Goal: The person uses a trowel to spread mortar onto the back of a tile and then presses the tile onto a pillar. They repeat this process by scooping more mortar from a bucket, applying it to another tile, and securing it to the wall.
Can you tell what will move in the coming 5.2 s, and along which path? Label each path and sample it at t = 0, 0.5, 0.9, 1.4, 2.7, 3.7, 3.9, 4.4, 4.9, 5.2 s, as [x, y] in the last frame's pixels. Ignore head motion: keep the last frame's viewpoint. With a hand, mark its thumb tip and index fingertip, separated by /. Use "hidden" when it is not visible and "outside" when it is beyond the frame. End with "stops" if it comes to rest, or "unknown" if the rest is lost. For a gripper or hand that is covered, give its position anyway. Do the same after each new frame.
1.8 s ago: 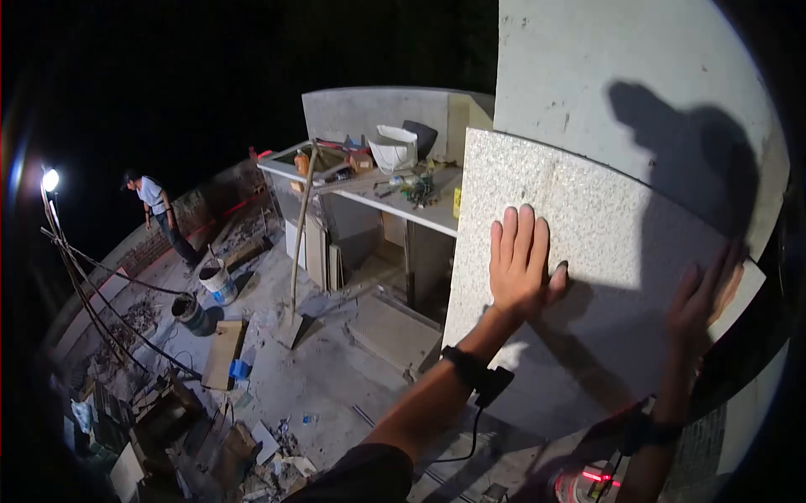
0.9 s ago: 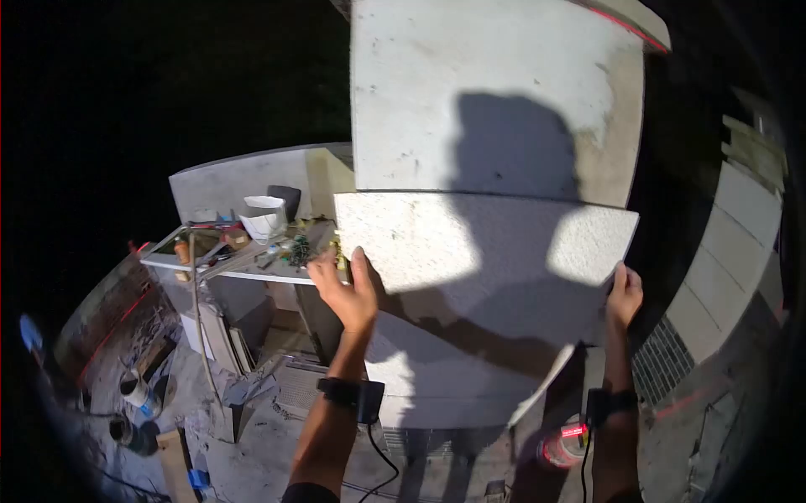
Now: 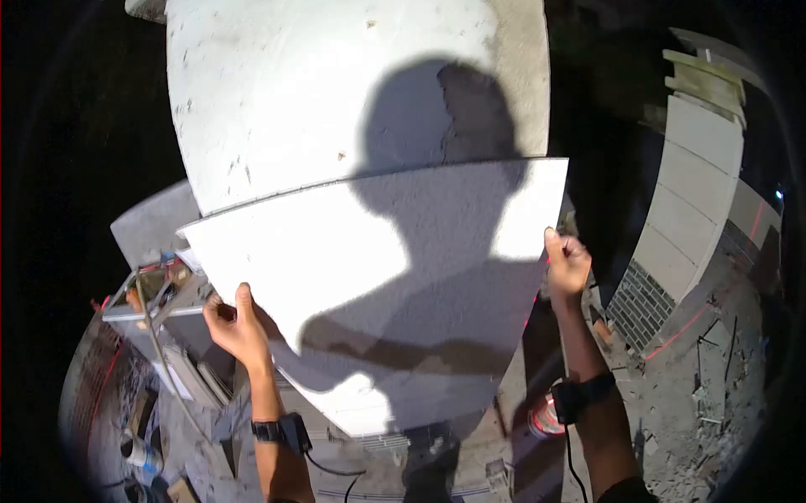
large speckled white tile with mortar-coated back: [397, 289] [382, 276] [356, 294] outside outside outside stops
open red-and-white mortar bucket: outside outside outside outside outside outside outside [561, 491] outside outside
wooden-handled trowel: hidden hidden hidden hidden hidden outside outside [559, 500] outside outside
left hand: [241, 286]/[230, 293] [235, 291]/[222, 298] [124, 387]/[122, 376] outside outside outside [546, 464]/[547, 454] [545, 477]/[549, 466] outside/[549, 489] outside/[539, 502]
right hand: [550, 231]/[551, 254] [556, 234]/[553, 263] [729, 331]/[717, 328] unknown

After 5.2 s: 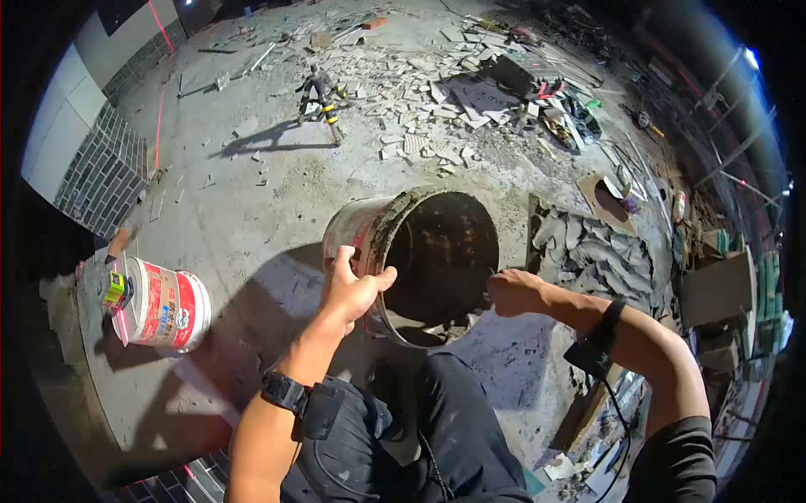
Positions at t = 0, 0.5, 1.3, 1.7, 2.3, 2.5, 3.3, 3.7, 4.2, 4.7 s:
open red-and-white mortar bucket: [416, 264] [435, 273] [429, 261] [427, 258] [417, 250] stops
wooden-handled trowel: [469, 297] [512, 365] [654, 310] [635, 327] [626, 374] [654, 335] [659, 341] [601, 369] [640, 337] [642, 334]
left hand: [390, 271]/[367, 255] [408, 274]/[391, 254] [393, 273]/[382, 258] [396, 269]/[374, 251] [383, 258]/[357, 245] [388, 257]/[364, 248] [382, 255]/[356, 247] [380, 255]/[361, 248] [376, 258]/[358, 253] [389, 260]/[359, 249]
right hand: [503, 304]/[504, 301] [516, 372]/[520, 375] [622, 329]/[627, 331] [602, 340]/[611, 338] [580, 393]/[587, 390] [619, 356]/[611, 363] [635, 362]/[630, 365] [589, 388]/[590, 391] [616, 359]/[611, 364] [620, 359]/[615, 364]

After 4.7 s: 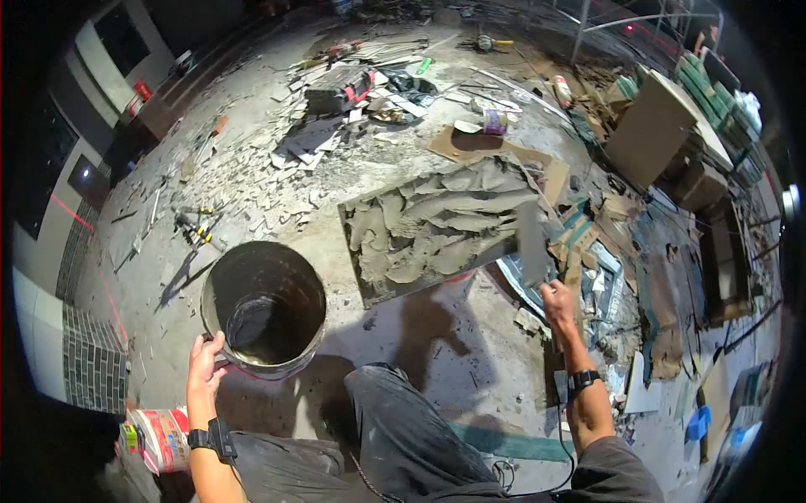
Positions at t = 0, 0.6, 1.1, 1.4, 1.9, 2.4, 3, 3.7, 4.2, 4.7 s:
open red-and-white mortar bucket: [263, 309] [268, 318] [274, 333] [270, 332] [282, 339] [281, 336] [289, 340] [292, 339] stops
wooden-handled trowel: [534, 251] [378, 332] [286, 310] [262, 343] [266, 327] [268, 325] [289, 329] [299, 342] [303, 330] [319, 370]
left hand: [217, 334]/[213, 335] [226, 350]/[218, 345] [238, 369]/[220, 351] [231, 366]/[221, 349] [241, 372]/[224, 352] [238, 367]/[229, 348] [244, 368]/[230, 343] [253, 371]/[235, 346] [265, 372]/[245, 352] [282, 379]/[263, 358]
right hand: [540, 289]/[542, 295] [421, 364]/[431, 357] [270, 317]/[276, 313] [271, 354]/[276, 352] [275, 349]/[280, 348] [281, 339]/[286, 340] [301, 350]/[305, 351] [317, 359]/[320, 357] [323, 355]/[328, 351] [318, 369]/[326, 372]

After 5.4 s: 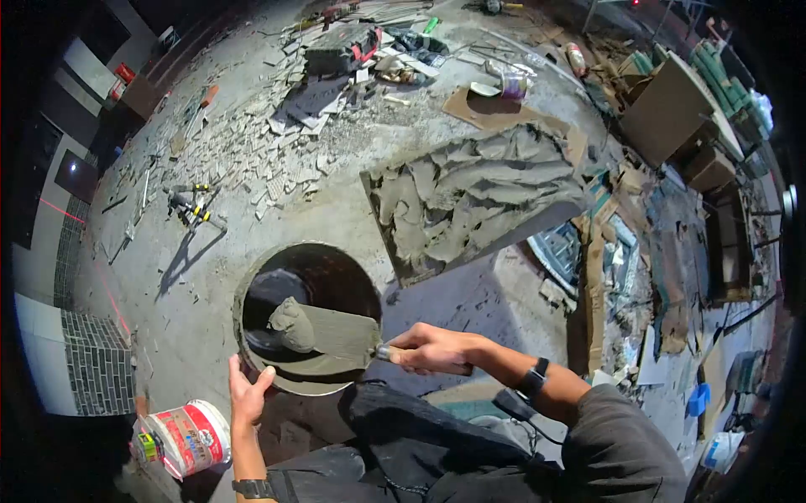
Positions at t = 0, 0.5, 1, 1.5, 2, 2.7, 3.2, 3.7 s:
open red-and-white mortar bucket: [309, 318] [302, 318] [306, 320] [312, 331] [304, 332] [254, 332] [264, 336] [264, 336]
wooden-handled trowel: [338, 336] [548, 181] [380, 291] [314, 350] [288, 354] [493, 274] [480, 287] [472, 296]
left hand: [274, 371]/[253, 349] [265, 372]/[246, 350] [278, 367]/[252, 349] [288, 387]/[265, 366] [274, 387]/[255, 369] [220, 384]/[236, 379] [190, 419]/[204, 419] [276, 496]/[282, 496]
right hand: [393, 358]/[393, 366] [585, 238]/[584, 217] [449, 334]/[442, 315] [327, 361]/[332, 362] [297, 355]/[306, 364] [510, 329]/[516, 315] [513, 317]/[513, 308] [501, 344]/[512, 337]

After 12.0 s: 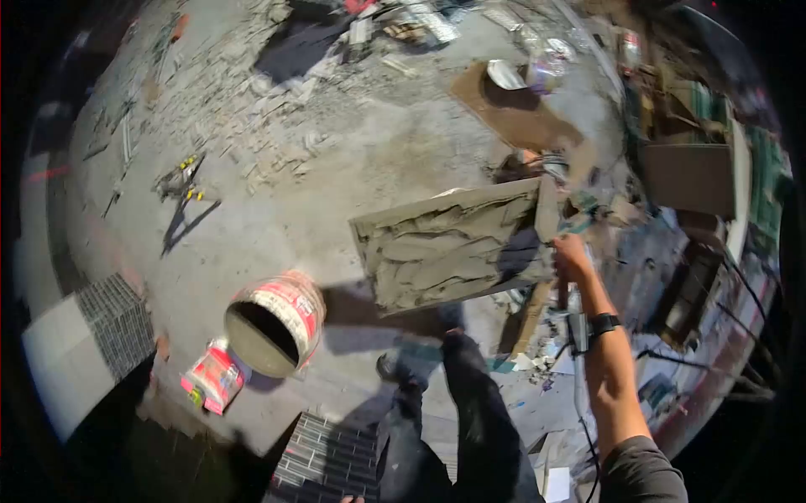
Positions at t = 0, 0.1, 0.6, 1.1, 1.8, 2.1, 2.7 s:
wooden-handled trowel: hidden [551, 230] [537, 345] [364, 372] [337, 478] outside hidden

